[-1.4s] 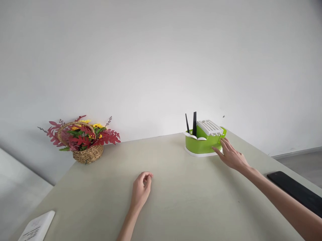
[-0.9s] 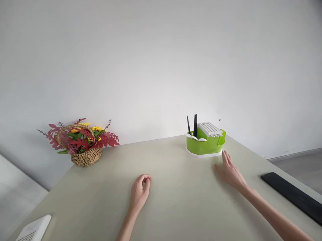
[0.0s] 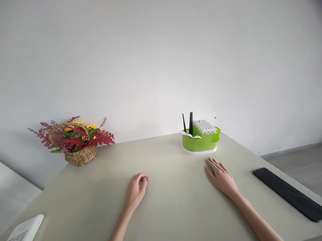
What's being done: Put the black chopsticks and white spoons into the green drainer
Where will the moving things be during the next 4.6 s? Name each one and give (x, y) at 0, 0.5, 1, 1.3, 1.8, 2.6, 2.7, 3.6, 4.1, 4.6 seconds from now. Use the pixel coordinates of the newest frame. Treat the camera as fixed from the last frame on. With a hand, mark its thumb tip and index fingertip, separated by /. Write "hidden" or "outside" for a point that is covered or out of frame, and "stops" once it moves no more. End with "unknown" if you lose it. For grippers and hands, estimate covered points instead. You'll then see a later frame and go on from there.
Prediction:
green plastic drainer: (200, 140) (200, 140) (200, 140) (200, 140) (200, 140) (200, 140) (200, 140) (196, 142) (183, 148) (169, 160)
bunch of black chopsticks: (189, 125) (189, 125) (189, 125) (189, 125) (189, 125) (189, 125) (189, 125) (185, 127) (171, 132) (156, 143)
bunch of white spoons: (190, 135) (190, 135) (190, 135) (190, 135) (190, 135) (190, 135) (190, 135) (184, 137) (167, 142) (149, 155)
right hand: (207, 168)/(206, 160) (207, 169)/(206, 161) (207, 169)/(206, 161) (207, 169)/(206, 161) (207, 169)/(206, 161) (213, 160)/(219, 146) (213, 158)/(218, 143) (209, 159)/(209, 146) (196, 166)/(194, 152) (183, 179)/(181, 163)

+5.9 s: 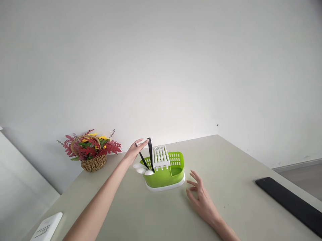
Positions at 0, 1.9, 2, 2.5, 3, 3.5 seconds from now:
bunch of black chopsticks: hidden (99, 211) (101, 212) (107, 193) (113, 185) (108, 185)
right hand: (188, 189)/(191, 172) (191, 191)/(188, 185) (191, 190)/(188, 185) (190, 189)/(188, 185) (191, 188)/(187, 186) (192, 189)/(192, 178)

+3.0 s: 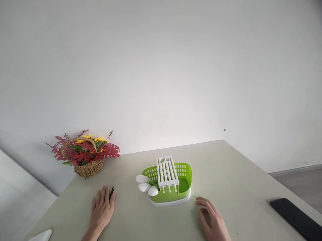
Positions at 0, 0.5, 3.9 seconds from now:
bunch of black chopsticks: (111, 195) (106, 200) (106, 200)
bunch of white spoons: (145, 186) (145, 186) (118, 213)
left hand: (112, 201)/(111, 192) (118, 190)/(110, 173) (128, 193)/(123, 201)
right hand: (201, 210)/(197, 205) (202, 209)/(201, 195) (198, 214)/(195, 206)

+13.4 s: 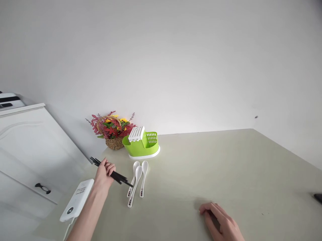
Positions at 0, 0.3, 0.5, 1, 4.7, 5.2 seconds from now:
bunch of black chopsticks: (113, 173) (131, 162) (159, 161) (179, 158) (181, 188) (181, 188)
bunch of white spoons: (137, 179) (137, 179) (137, 179) (137, 179) (140, 171) (168, 166)
left hand: (110, 159)/(106, 164) (136, 148)/(130, 164) (171, 155)/(161, 169) (189, 158)/(178, 170) (135, 183)/(138, 178) (165, 184)/(166, 176)

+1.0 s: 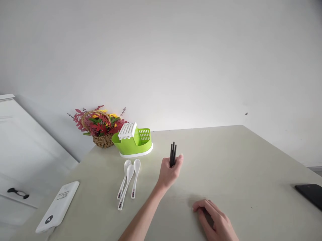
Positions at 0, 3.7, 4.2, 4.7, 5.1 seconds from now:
bunch of black chopsticks: (173, 157) (175, 188) stops
bunch of white spoons: (129, 180) (131, 171) (161, 166) (201, 175) (202, 170)
left hand: (183, 157)/(171, 169) (125, 185)/(129, 178) (157, 185)/(159, 176) (195, 198)/(197, 182) (198, 193)/(197, 173)

